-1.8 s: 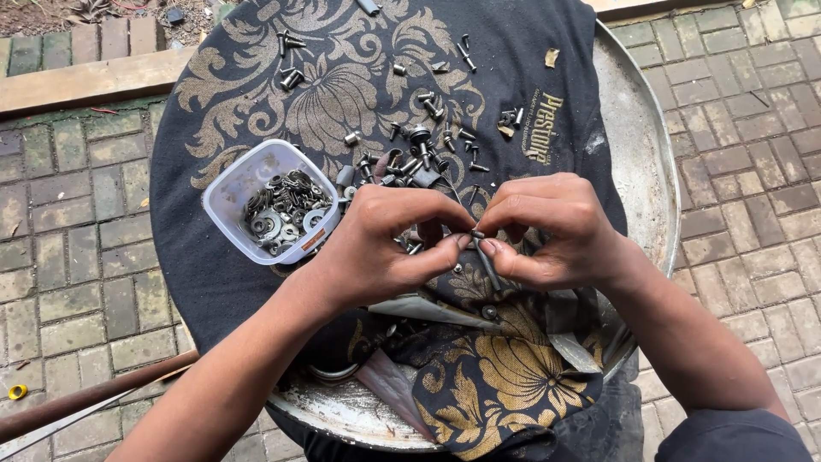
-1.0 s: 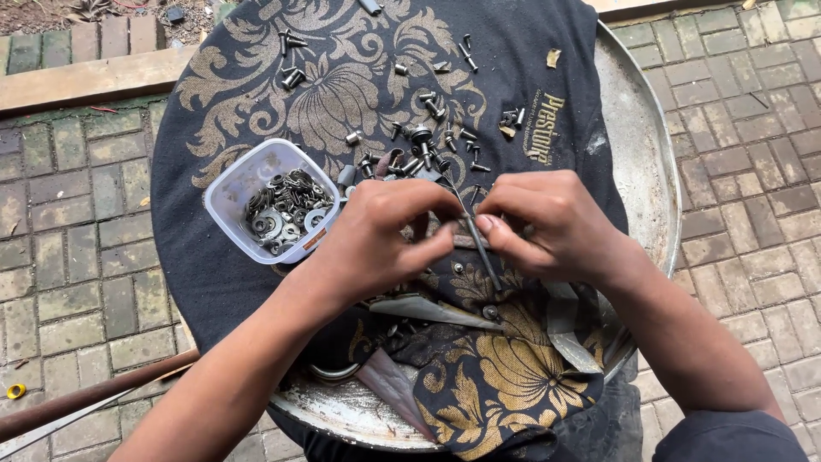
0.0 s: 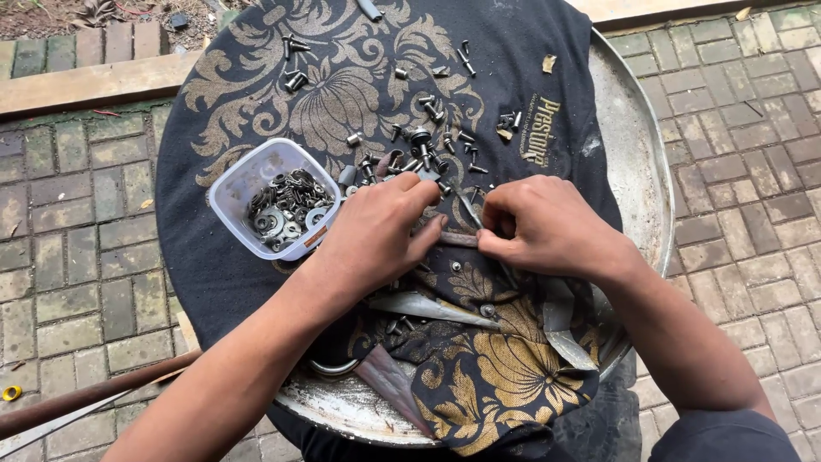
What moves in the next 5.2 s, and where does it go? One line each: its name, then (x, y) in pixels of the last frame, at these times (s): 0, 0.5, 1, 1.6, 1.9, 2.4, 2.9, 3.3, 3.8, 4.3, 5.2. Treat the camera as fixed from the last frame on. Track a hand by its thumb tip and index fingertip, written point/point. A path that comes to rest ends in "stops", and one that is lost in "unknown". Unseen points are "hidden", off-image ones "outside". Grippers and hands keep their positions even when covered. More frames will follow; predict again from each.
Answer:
thin metal rod tool: (482, 231) (482, 239) (487, 247) hidden hidden hidden hidden hidden hidden hidden (568, 230)
black cloth with gold floral print: (394, 212) (394, 212) (394, 212) (394, 212) (394, 212) (394, 212) (394, 212) (394, 212) (394, 212) (394, 212) (380, 221)
small metal screw: hidden hidden (475, 227) (479, 242) (481, 255) (486, 260) (486, 259) hidden hidden hidden hidden
left hand: (440, 219)/(427, 206) (454, 220)/(459, 192) (464, 229)/(463, 218) (478, 251)/(484, 243) (484, 263)/(481, 257) (478, 275)/(485, 267) (481, 272)/(482, 268) (463, 227)/(460, 221) (462, 226)/(447, 227) (459, 238)/(466, 208) (540, 200)/(550, 203)
right hand: (483, 238)/(503, 236) (489, 243)/(500, 251) (492, 249)/(497, 255) (491, 255)/(503, 259) (490, 256)/(500, 261) (500, 276)/(500, 263) (500, 277)/(485, 265) (487, 245)/(473, 224) (488, 225)/(474, 221) (529, 149)/(523, 164) (587, 231)/(578, 241)

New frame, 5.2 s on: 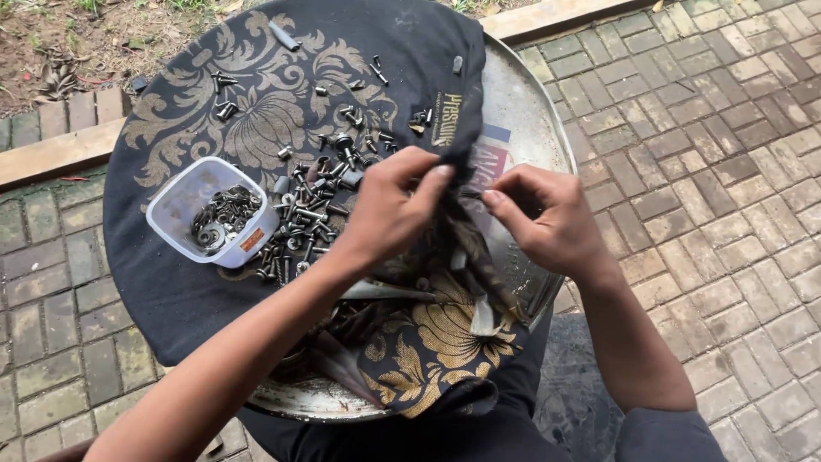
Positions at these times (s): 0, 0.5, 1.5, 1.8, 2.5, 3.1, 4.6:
thin metal rod tool: (477, 195) (428, 176) (463, 201) (474, 208) (458, 199) hidden hidden
left hand: (448, 173)/(459, 175) (407, 194)/(415, 169) (412, 205)/(408, 198) (417, 220)/(413, 204) (423, 211)/(408, 205) (416, 210)/(420, 196) (422, 210)/(434, 188)
right hand: (492, 193)/(487, 204) (436, 173)/(438, 186) (448, 199)/(449, 191) (446, 205)/(456, 198) (430, 203)/(431, 204) (433, 204)/(437, 200) (441, 209)/(442, 214)

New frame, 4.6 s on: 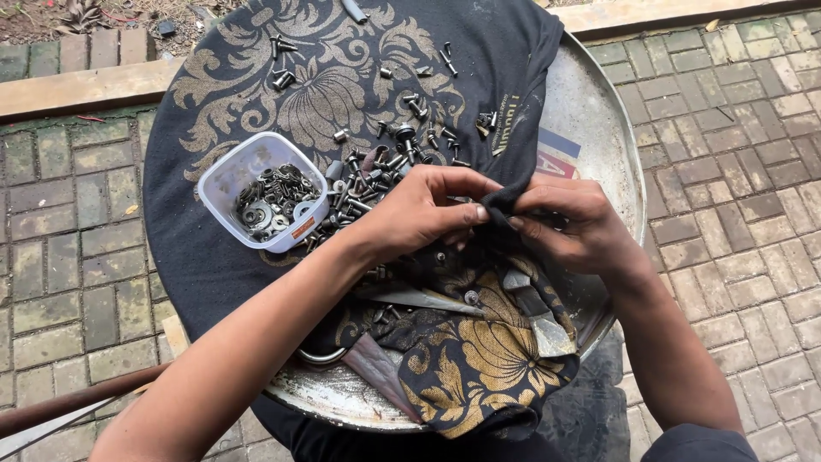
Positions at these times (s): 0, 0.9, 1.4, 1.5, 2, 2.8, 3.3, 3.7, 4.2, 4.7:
thin metal rod tool: hidden hidden (608, 133) (619, 128) (551, 133) (594, 132) (576, 146) (559, 178) (539, 205) (517, 225)
left hand: (484, 214)/(499, 193) (486, 218)/(507, 195) (529, 298)/(565, 276) (528, 247)/(562, 226) (455, 127)/(452, 122) (495, 134)/(490, 136) (433, 239)/(434, 224) stops
right hand: (508, 217)/(508, 222) (533, 198)/(534, 194) (614, 149)/(607, 132) (617, 143)/(624, 125) (566, 103)/(553, 63) (551, 85)/(540, 98) (519, 117)/(540, 128) (497, 179)/(509, 206) (489, 219)/(498, 214) (486, 229)/(496, 223)

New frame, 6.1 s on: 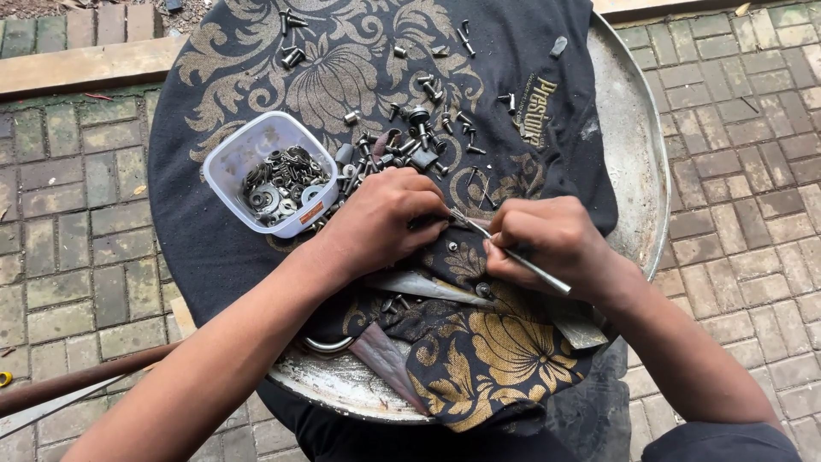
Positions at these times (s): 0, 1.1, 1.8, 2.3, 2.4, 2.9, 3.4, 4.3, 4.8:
thin metal rod tool: (511, 253) (509, 266) (513, 262) (505, 270) (505, 270) (516, 246) (524, 240) (512, 253) (513, 255)
right hand: (486, 238)/(512, 250) (486, 250)/(509, 263) (489, 246)/(513, 257) (476, 254)/(505, 266) (479, 252)/(505, 266) (487, 243)/(498, 238) (485, 226)/(509, 239) (474, 233)/(503, 249) (475, 239)/(504, 255)

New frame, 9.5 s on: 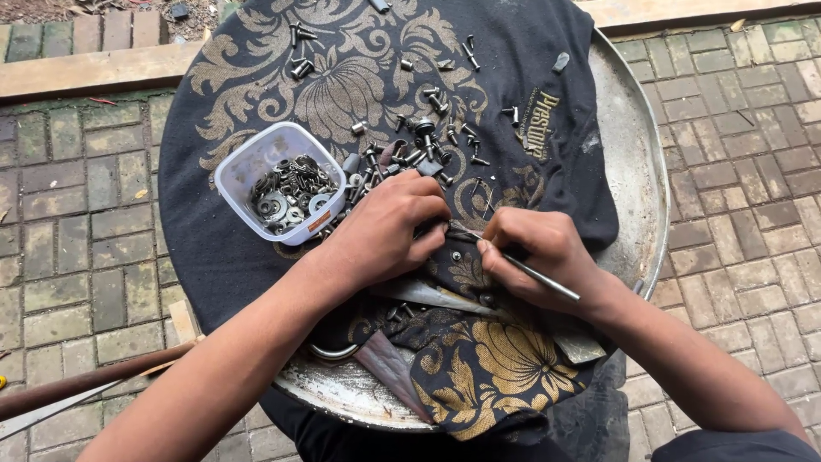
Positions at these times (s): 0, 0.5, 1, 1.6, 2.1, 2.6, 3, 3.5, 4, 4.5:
left hand: (445, 230)/(438, 226) (444, 229)/(434, 225) (445, 232)/(433, 228) (445, 233)/(430, 231) (446, 232)/(427, 233) stops
right hand: (480, 241)/(508, 260) (477, 252)/(507, 265) (476, 249)/(505, 263) (477, 251)/(505, 265) (479, 249)/(509, 266) (469, 258)/(504, 269) (476, 255)/(507, 269) (474, 256)/(507, 269) (478, 249)/(508, 268) (478, 250)/(506, 267)

